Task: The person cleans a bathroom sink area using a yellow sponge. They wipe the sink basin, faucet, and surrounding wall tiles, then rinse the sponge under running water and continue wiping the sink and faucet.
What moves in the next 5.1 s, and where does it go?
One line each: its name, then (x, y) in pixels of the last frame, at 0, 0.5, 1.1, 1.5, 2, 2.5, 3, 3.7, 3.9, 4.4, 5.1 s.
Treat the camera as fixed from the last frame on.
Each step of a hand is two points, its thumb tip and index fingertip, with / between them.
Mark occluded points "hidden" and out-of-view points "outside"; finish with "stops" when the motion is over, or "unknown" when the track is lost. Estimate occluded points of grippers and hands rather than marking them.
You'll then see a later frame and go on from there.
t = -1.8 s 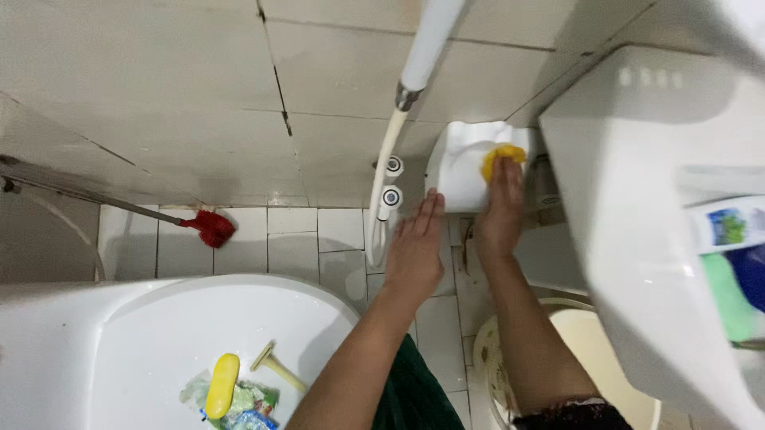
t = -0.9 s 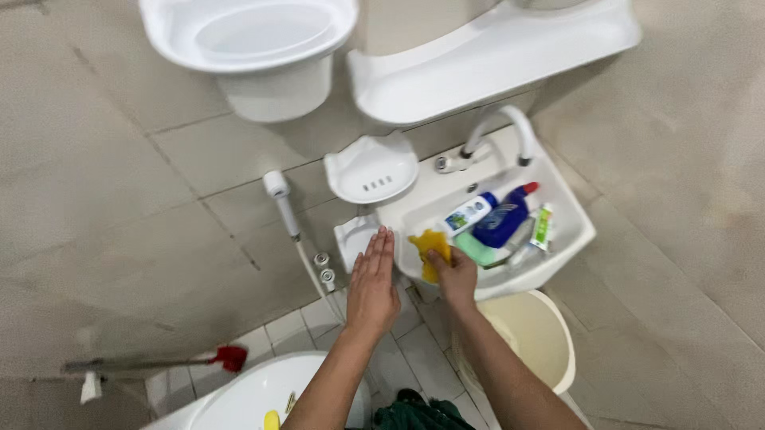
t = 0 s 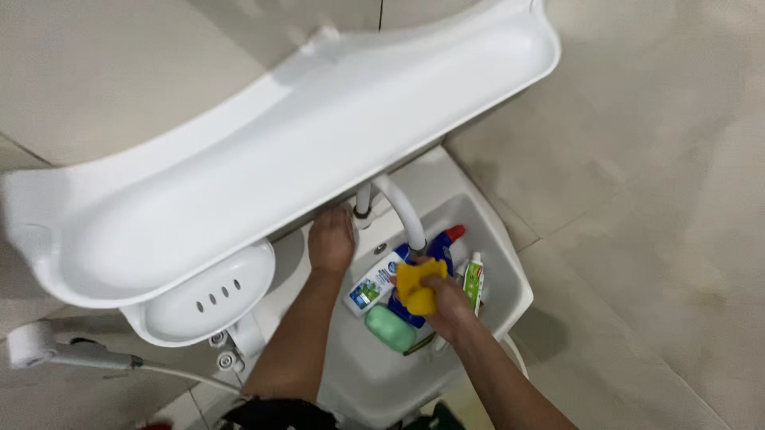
yellow sponge: (418, 285) (403, 279) (416, 284) (412, 253) (422, 274) hidden hidden (464, 258) (458, 260) (475, 256) (746, 272)
blue toilet cleaner bottle with red cap: (435, 254) (435, 254) (435, 254) (435, 254) (435, 254) (435, 254) (435, 254) (430, 283) (430, 286) (441, 273) (540, 218)
left hand: (348, 217)/(343, 216) (347, 218)/(345, 224) (357, 214)/(354, 210) (354, 203)/(346, 200) (357, 209)/(354, 208) (354, 211)/(353, 205) (395, 275)/(403, 258) (424, 313)/(406, 288) (426, 321)/(409, 292) (438, 326)/(420, 293) (516, 326)/(529, 256)
right hand: (422, 276)/(413, 265) (412, 261)/(394, 254) (408, 234)/(410, 253) (410, 227)/(395, 235) (408, 238)/(405, 242) (431, 219)/(419, 254) (446, 221)/(443, 244) (432, 260)/(464, 268) (423, 273)/(454, 280) (437, 265)/(453, 262) outside

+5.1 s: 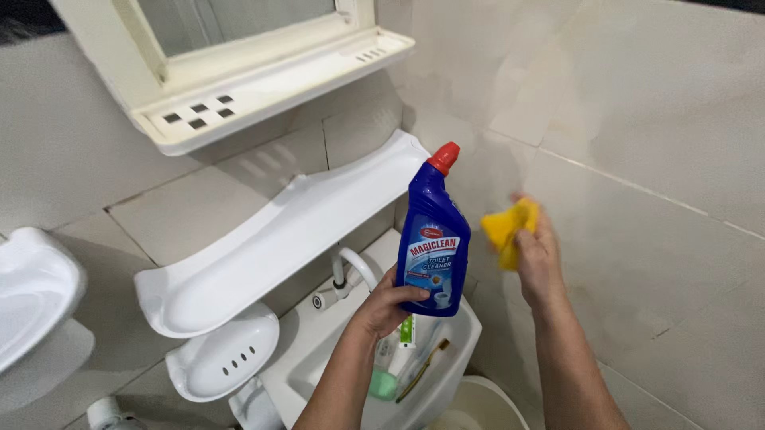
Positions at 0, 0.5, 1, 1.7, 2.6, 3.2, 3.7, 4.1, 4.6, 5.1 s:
yellow sponge: (510, 229) (392, 265) (372, 232) (408, 250) (439, 251) (451, 252) (451, 251) (446, 245) (453, 273) (429, 313)
blue toilet cleaner bottle with red cap: (433, 239) (392, 213) (399, 222) (392, 202) (454, 252) (410, 131) (395, 132) (401, 126) (417, 146) (417, 146)
left hand: (425, 297)/(430, 261) (383, 285)/(403, 241) (405, 302)/(404, 240) (389, 239)/(396, 223) (457, 292)/(423, 228) (416, 160)/(395, 120) (401, 158)/(380, 132) (393, 164)/(374, 125) (432, 269)/(437, 256) (377, 359)/(364, 337)
right hand: (523, 231)/(523, 192) (388, 309)/(364, 260) (375, 249)/(345, 212) (410, 256)/(415, 205) (455, 238)/(420, 247) (459, 228)/(440, 234) (462, 234)/(443, 235) (463, 228)/(449, 232) (464, 257)/(455, 256) (440, 293)/(431, 298)

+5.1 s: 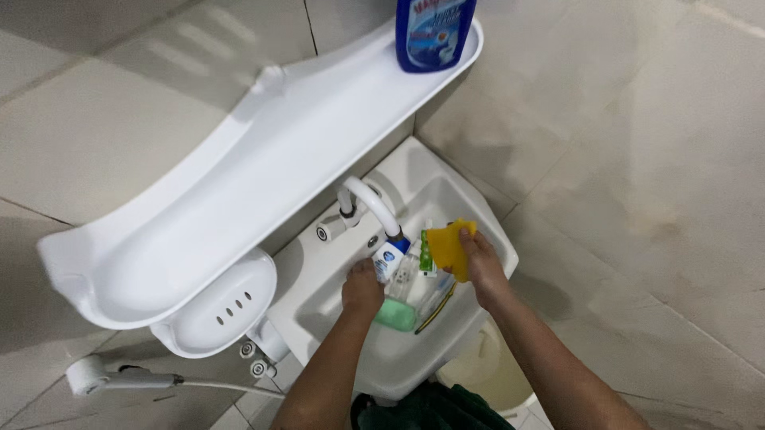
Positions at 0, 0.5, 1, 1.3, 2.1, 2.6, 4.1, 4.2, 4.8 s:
yellow sponge: (449, 248) (455, 249) (490, 189) (631, 118) (548, 81) (543, 216) (516, 163) (511, 163) (493, 188)
white shampoo bottle with blue cap: (387, 259) (394, 257) (467, 221) (542, 238) (634, 286) (581, 227) (394, 9) (396, 11) (419, 13)
left hand: (382, 286)/(368, 262) (398, 291)/(377, 264) (467, 275)/(448, 196) (516, 302)/(505, 190) (540, 281)/(521, 258) (522, 189)/(490, 142) (407, 52)/outside (408, 67)/outside (450, 169)/(451, 135)
right hand: (466, 228)/(452, 229) (464, 239)/(458, 231) (476, 243)/(476, 191) (578, 191)/(610, 98) (740, 117)/(581, 92) (493, 254)/(455, 200) (524, 152)/(499, 135) (522, 155)/(500, 138) (498, 179)/(481, 171)

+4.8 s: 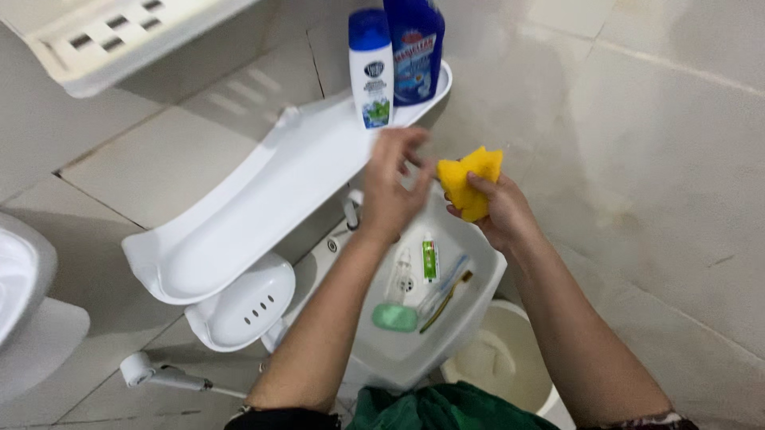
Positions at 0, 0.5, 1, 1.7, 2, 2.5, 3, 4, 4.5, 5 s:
yellow sponge: (470, 182) (461, 261) (452, 241) (471, 177) (453, 180) (432, 199) (449, 183) (450, 203) (444, 286) (439, 286)
small clear spray bottle: (400, 275) (409, 261) (439, 251) (444, 149) (411, 156) (417, 167) (322, 102) (348, 117) stops
green soap bar: (394, 318) (394, 318) (394, 318) (394, 318) (394, 318) (394, 318) (394, 318) (394, 318) (413, 304) (423, 307)
left hand: (429, 164)/(424, 138) (413, 276)/(402, 260) (447, 272)/(430, 253) (437, 172)/(440, 174) (442, 162)/(426, 133) (449, 172)/(411, 117) (345, 112)/(313, 68) (430, 237)/(422, 234) (393, 315)/(407, 295) (408, 318)/(409, 300)
right hand: (472, 173)/(460, 170) (464, 251)/(460, 250) (456, 245)/(458, 237) (464, 195)/(467, 144) (447, 198)/(433, 155) (437, 171)/(404, 175) (455, 163)/(426, 173) (448, 195)/(441, 192) (445, 289)/(446, 280) (440, 284)/(442, 274)

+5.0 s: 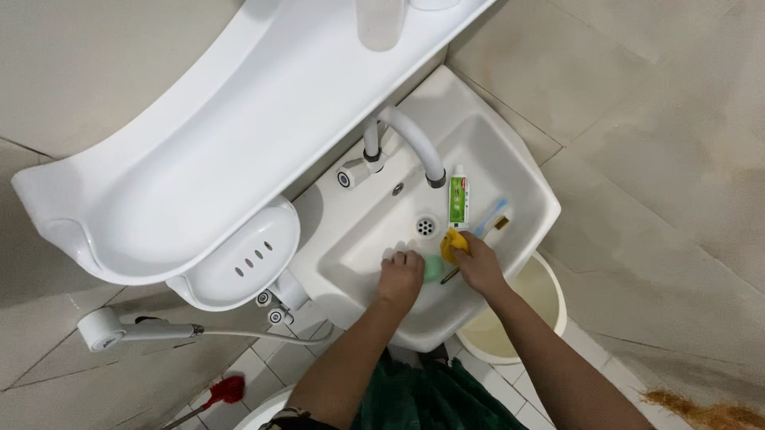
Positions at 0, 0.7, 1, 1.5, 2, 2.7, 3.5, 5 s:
yellow sponge: (453, 246) (442, 239) (427, 201) (423, 219) (520, 184) (550, 232) (608, 205) outside
green soap bar: (429, 268) (402, 245) (217, 158) (216, 186) (171, 212) stops
blue and white toothbrush in clear case: (488, 220) (488, 220) (488, 220) (488, 220) (488, 220) (488, 220) (492, 249) hidden
left hand: (410, 278)/(413, 258) (412, 277)/(399, 250) (250, 209)/(195, 163) (211, 190)/(160, 173) (418, 234)/(423, 221) (454, 266)/(443, 244) (463, 296)/(470, 255) unknown
right hand: (456, 246)/(457, 232) (443, 237)/(429, 227) (430, 196)/(397, 194) (422, 212)/(388, 206) (520, 182)/(486, 175) (556, 232)/(536, 228) (585, 242)/(565, 192) outside

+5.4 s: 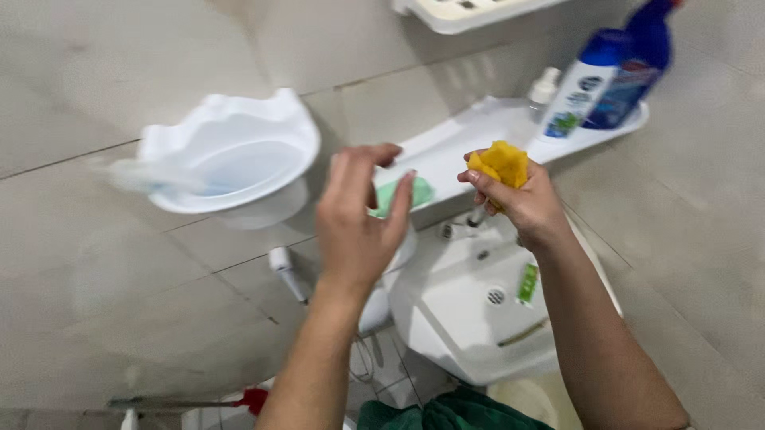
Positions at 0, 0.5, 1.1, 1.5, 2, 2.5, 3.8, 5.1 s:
yellow sponge: (500, 167) (602, 288) (563, 323) (597, 283) (587, 223) (365, 77) (576, 204) (545, 317)
green and yellow toothbrush: (524, 333) (524, 333) (521, 329) (549, 279) (539, 248) (323, 128) (193, 176) hidden
green toothpaste tube: (527, 283) (527, 283) (527, 283) (527, 283) (527, 283) (527, 283) (527, 283) (510, 310)
left hand: (411, 176)/(398, 157) (538, 323)/(534, 319) (498, 348)/(497, 338) (535, 309)/(535, 307) (542, 282)/(538, 275) (316, 212)/(305, 182) (471, 246)/(474, 234) (510, 326)/(501, 317)
right hand: (473, 174)/(471, 161) (583, 288)/(587, 281) (558, 326)/(560, 315) (579, 276)/(574, 273) (546, 228)/(551, 219) (321, 104)/(311, 83) (542, 210)/(544, 191) (548, 325)/(552, 314)

